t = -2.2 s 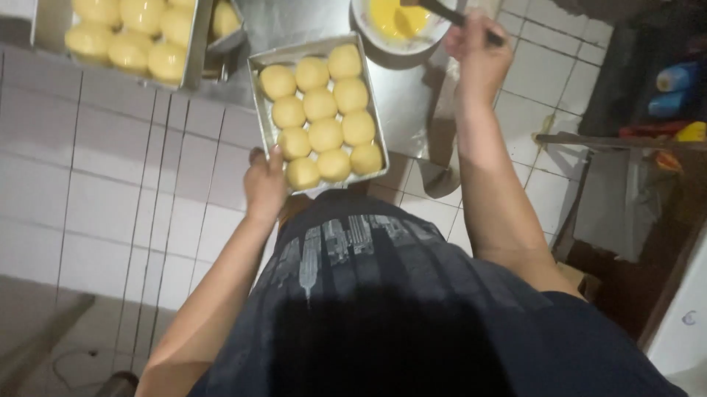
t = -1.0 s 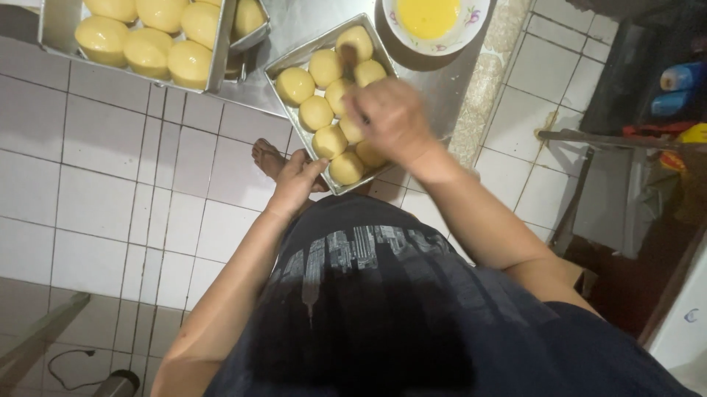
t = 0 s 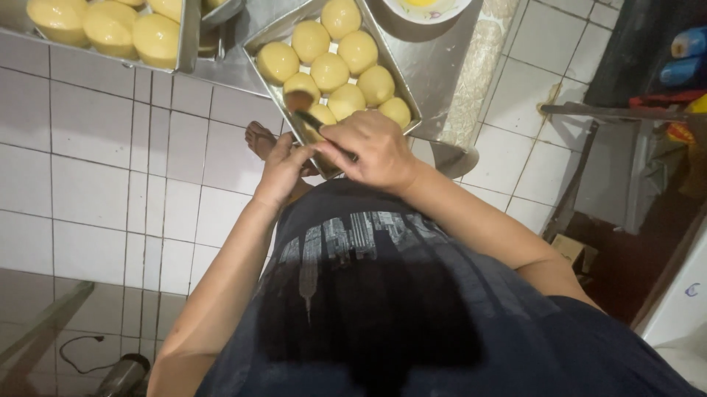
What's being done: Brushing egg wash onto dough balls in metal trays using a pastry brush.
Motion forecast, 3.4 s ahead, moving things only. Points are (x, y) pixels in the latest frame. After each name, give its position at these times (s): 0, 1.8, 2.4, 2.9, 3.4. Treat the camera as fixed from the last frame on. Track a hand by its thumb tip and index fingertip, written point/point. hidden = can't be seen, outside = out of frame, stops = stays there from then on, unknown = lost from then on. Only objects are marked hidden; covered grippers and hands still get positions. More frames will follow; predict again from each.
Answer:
black-handled pastry brush: (320, 126) hidden (416, 144) (403, 123) (391, 139)
left hand: (319, 142)/(308, 134) (310, 154)/(301, 131) (310, 153)/(302, 132) (310, 157)/(304, 135) (311, 146)/(300, 128)

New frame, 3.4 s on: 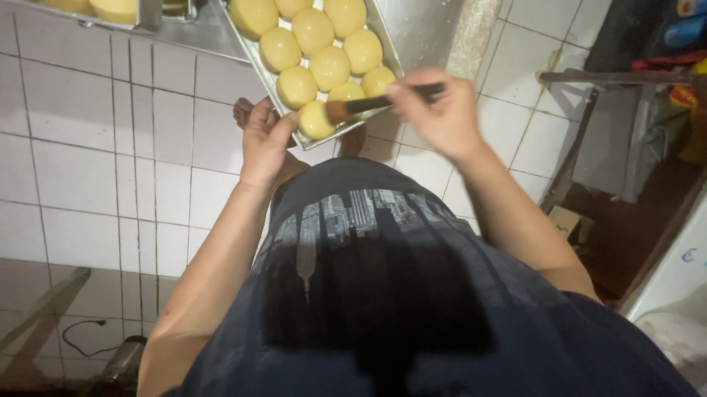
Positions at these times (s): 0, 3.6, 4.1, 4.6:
black-handled pastry brush: (381, 101) hidden (291, 35) hidden
metal tray of dough balls: hidden (332, 60) (316, 78) (314, 72)
left hand: (296, 114)/(285, 96) (273, 122)/(266, 116) (276, 134)/(268, 130) (277, 134)/(265, 124)

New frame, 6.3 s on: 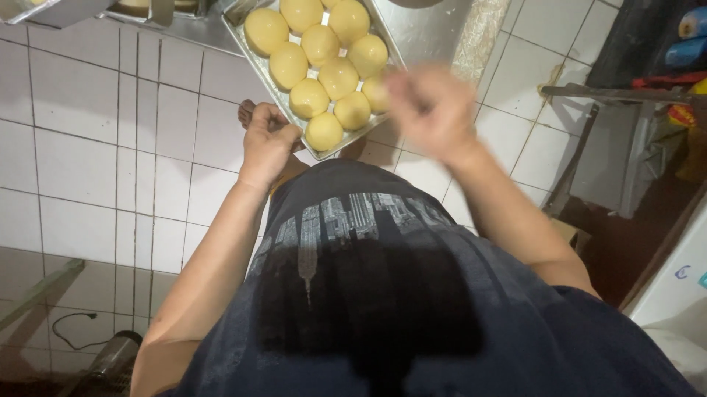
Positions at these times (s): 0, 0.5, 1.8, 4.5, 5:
black-handled pastry brush: (442, 39) (486, 3) (461, 78) outside outside
metal tray of dough balls: (325, 63) (324, 54) (329, 58) outside outside
left hand: (297, 131)/(285, 123) (296, 120)/(284, 112) (303, 117)/(297, 99) unknown
right hand: (389, 84)/(385, 80) outside (486, 71)/(480, 77) outside outside

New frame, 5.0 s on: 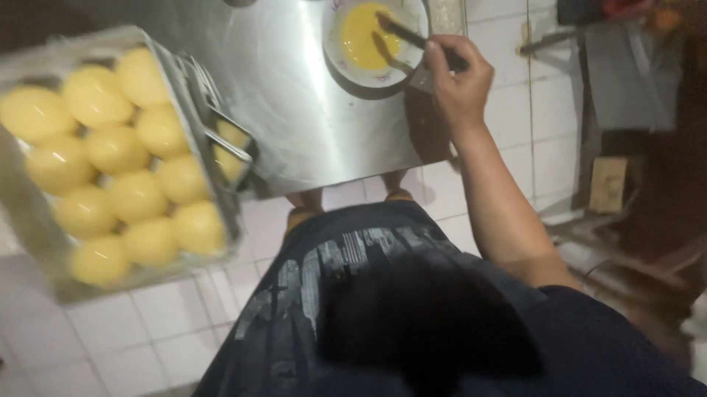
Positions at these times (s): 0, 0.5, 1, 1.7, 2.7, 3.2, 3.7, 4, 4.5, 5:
black-handled pastry brush: (418, 40) (451, 30) (440, 26) (362, 130) (412, 117) (423, 146) (458, 90) (482, 53) (440, 109) (422, 192)
metal tray of dough balls: (163, 82) (267, 139) (340, 171) (348, 153) (350, 153) (349, 153) (344, 153) (335, 149) stops
right hand: (430, 45)/(427, 43) (472, 18)/(465, 21) (480, 3)/(463, 14) (368, 119)/(364, 118) (416, 108)/(414, 112) (425, 132)/(426, 138) unknown

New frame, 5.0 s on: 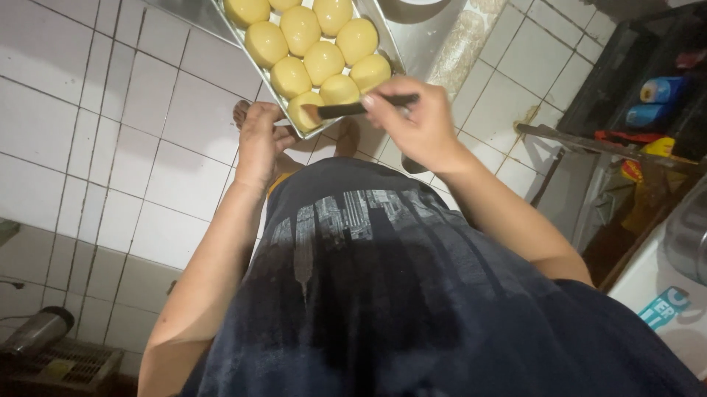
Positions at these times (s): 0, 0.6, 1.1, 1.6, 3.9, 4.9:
black-handled pastry brush: (356, 108) (377, 98) outside outside outside hidden
metal tray of dough balls: (312, 46) (312, 48) (337, 75) outside hidden hidden
left hand: (276, 107)/(280, 110) (296, 114)/(286, 92) (270, 157)/(270, 131) outside outside (305, 166)/(300, 143)
right hand: (369, 97)/(365, 102) (399, 76)/(395, 84) outside/(556, 3) outside outside (411, 47)/(432, 41)

